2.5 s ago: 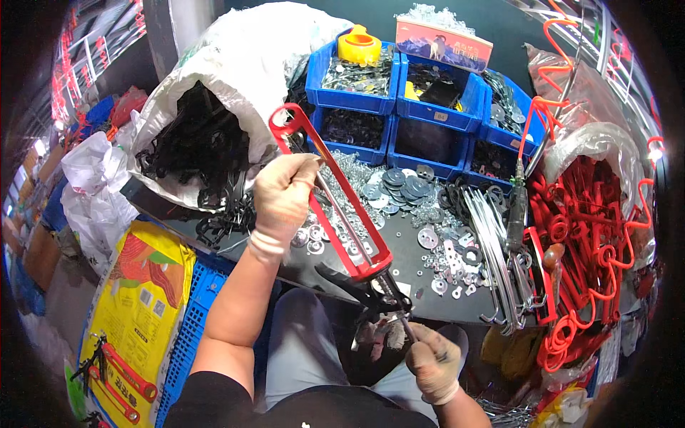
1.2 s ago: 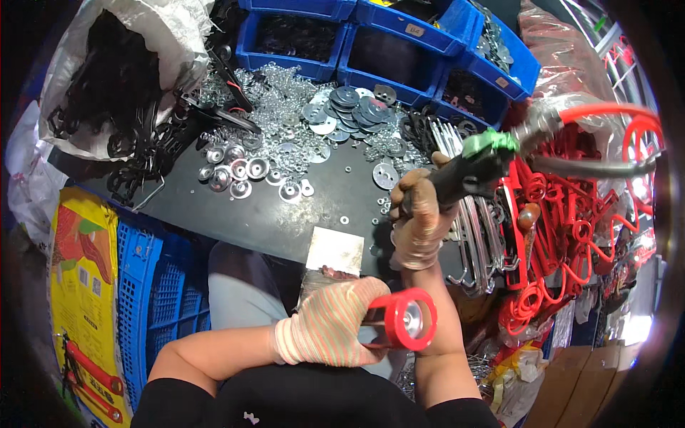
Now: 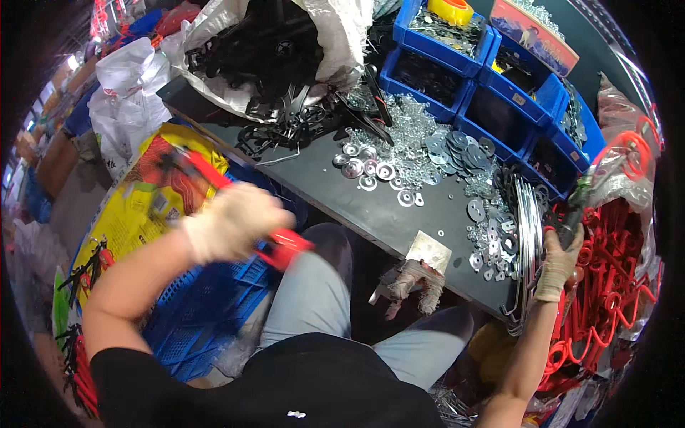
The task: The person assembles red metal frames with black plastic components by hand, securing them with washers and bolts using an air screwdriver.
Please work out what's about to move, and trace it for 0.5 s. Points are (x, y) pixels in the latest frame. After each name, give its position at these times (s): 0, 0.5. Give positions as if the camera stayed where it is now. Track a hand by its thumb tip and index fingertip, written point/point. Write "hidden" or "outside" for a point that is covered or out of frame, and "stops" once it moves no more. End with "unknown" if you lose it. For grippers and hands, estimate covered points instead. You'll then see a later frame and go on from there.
red caulking gun: (230, 203) (95, 273)
black straight air screwdriver: (570, 217) (548, 224)
left hand: (261, 243)/(272, 229) (97, 274)/(101, 259)
right hand: (556, 228)/(577, 220) outside

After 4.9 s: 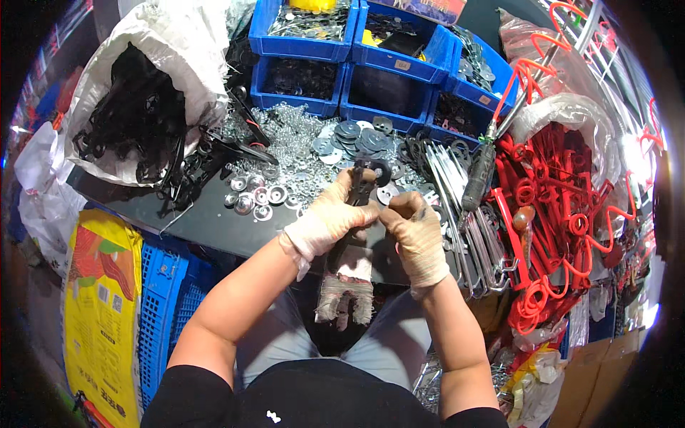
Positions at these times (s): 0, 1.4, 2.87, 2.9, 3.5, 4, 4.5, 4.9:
black plastic trigger handle: (361, 193) (335, 190) (333, 197) (328, 198) (346, 216) (332, 199) (335, 200) (317, 229)
hooked steel plunger rod: hidden hidden hidden hidden hidden (454, 205) (409, 242) (374, 274)
small metal plate: hidden hidden (380, 193) (380, 193) (359, 219) (340, 198) (344, 212) (324, 248)
left hand: (380, 209)/(374, 179) (358, 189)/(346, 172) (338, 215)/(338, 211) (335, 213)/(337, 212) (361, 237)/(357, 223) (351, 224)/(347, 194) (346, 238)/(342, 197) (307, 268)/(310, 231)
right hand: (380, 213)/(387, 206) (362, 207)/(364, 208) (405, 180)/(402, 186) (403, 173)/(391, 183) (358, 227)/(372, 184) (452, 206)/(449, 187) (438, 272)/(419, 251) (397, 300)/(390, 279)

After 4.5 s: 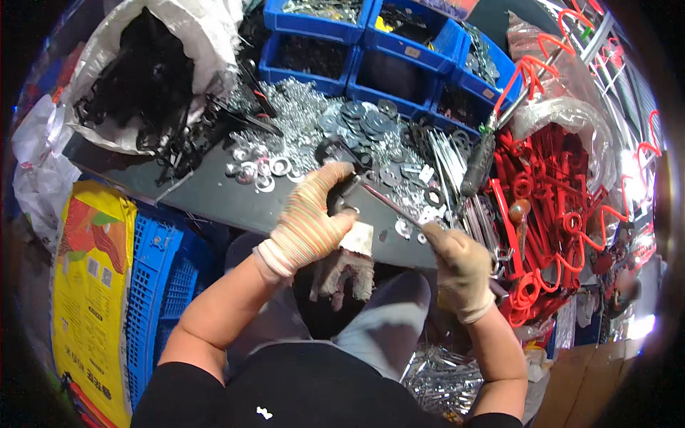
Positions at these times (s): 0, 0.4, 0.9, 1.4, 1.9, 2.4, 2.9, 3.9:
black plastic trigger handle: (338, 177) (318, 205) (323, 276) (390, 312) (313, 320) (347, 291) (345, 301) (345, 301)
hooked steel plunger rod: (412, 219) (376, 250) (381, 273) hidden hidden hidden hidden hidden
black plastic ring: hidden hidden hidden hidden hidden hidden (440, 191) (380, 239)
small metal plate: (351, 184) (329, 219) hidden hidden hidden hidden hidden hidden
left hand: (351, 210)/(350, 170) (309, 239)/(316, 201) (336, 309)/(365, 264) (395, 300)/(406, 274) (324, 326)/(315, 335) (313, 266)/(326, 254) (313, 154)/(329, 151) (361, 167)/(372, 147)
right hand: (439, 251)/(423, 228) (397, 277)/(392, 255) (411, 224)/(405, 213) (400, 301)/(414, 289) (324, 330)/(325, 317) (327, 383)/(324, 364) (439, 209)/(438, 199) (392, 234)/(389, 233)

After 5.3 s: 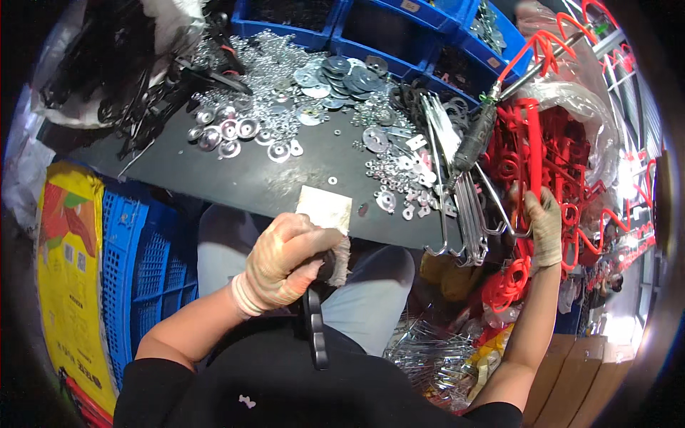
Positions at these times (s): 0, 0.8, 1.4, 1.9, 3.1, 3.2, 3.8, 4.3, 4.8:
orange pistol-grip air screwdriver: (516, 198) (516, 198) (516, 198) (516, 198) (530, 195) (547, 196) (482, 250) (454, 247) (449, 257)
red metal frame: (524, 166) (492, 258) (447, 268) (445, 250) (438, 244) stops
round metal backing disc: hidden hidden hidden (383, 223) (323, 265) stops
left hand: (323, 267)/(336, 237) (332, 276)/(331, 234) (342, 291)/(339, 239) (340, 276)/(335, 235) (279, 139)/(283, 130) (280, 137)/(284, 130) (317, 126)/(305, 133) (335, 110)/(337, 109) (313, 143)/(333, 160)
right hand: (528, 191)/(525, 195) (413, 301)/(402, 280) (337, 300)/(342, 291) (375, 231)/(384, 239) (538, 201)/(537, 205) (541, 206)/(542, 205) (451, 293)/(449, 313) (383, 261)/(389, 260) (385, 288)/(389, 281)

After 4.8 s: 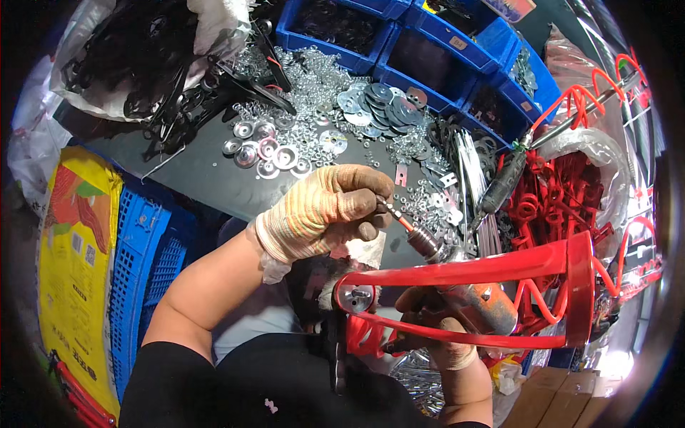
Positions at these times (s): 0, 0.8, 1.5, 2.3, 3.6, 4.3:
orange pistol-grip air screwdriver: (473, 300) (471, 318) (455, 315) (479, 300) (453, 305) (434, 319)
black plastic trigger handle: (337, 323) (337, 323) (340, 327) (324, 324) stops
red metal frame: (476, 296) (476, 296) (485, 313) (478, 300) (478, 300) (503, 305)
left hand: (373, 190)/(382, 202) (344, 236)/(354, 176) (359, 320)/(357, 304) (334, 174)/(334, 168) (355, 204)/(364, 199) (372, 329)/(376, 266)
right hand: (408, 321)/(413, 316) (420, 346)/(424, 333) (457, 324)/(457, 299) (322, 287)/(323, 252) (244, 264)/(248, 215) (291, 294)/(288, 247)

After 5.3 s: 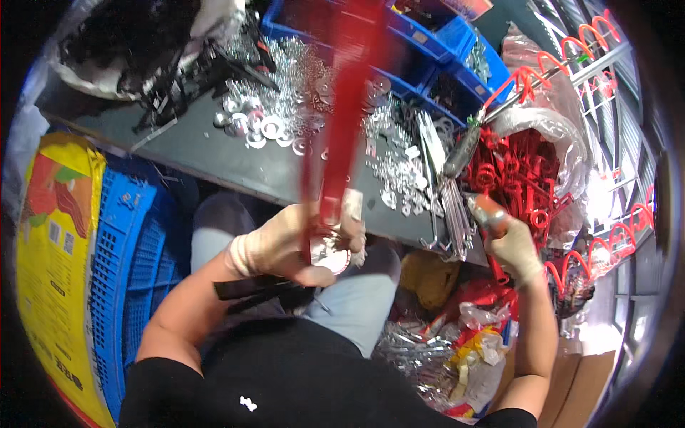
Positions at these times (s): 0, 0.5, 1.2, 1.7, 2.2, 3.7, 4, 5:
black straight air screwdriver: (462, 151) (462, 151) (462, 151) (462, 151) (462, 151) (506, 169) (481, 135) (481, 135)
orange pistol-grip air screwdriver: (492, 221) (480, 207) stops
black plastic trigger handle: (284, 287) (219, 240) (342, 233) (385, 243) (434, 293) (44, 181) hidden hidden
hooked steel plunger rod: hidden (306, 270) (308, 170) (322, 163) (386, 267) hidden hidden hidden
red metal frame: (337, 134) (147, 32) (285, 122) (316, 113) (392, 189) (99, 201) (48, 315) hidden
round metal backing disc: (331, 255) (334, 235) (338, 216) (367, 216) hidden hidden hidden hidden
shiny plunger washer: hidden hidden hidden (268, 61) (377, 167) hidden hidden hidden
left hand: (332, 274)/(351, 226) (164, 214)/(189, 126) (279, 133)/(276, 122) (266, 63)/(264, 58) (404, 280)/(434, 215) (123, 260)/(129, 233) (61, 317)/(57, 300) (177, 121)/(168, 110)
right hand: (485, 237)/(482, 212) (376, 322)/(357, 299) (370, 273)/(378, 281) (381, 273)/(388, 285) (442, 172)/(479, 169) (485, 180)/(491, 172) (500, 344)/(488, 351) (340, 140)/(340, 134)

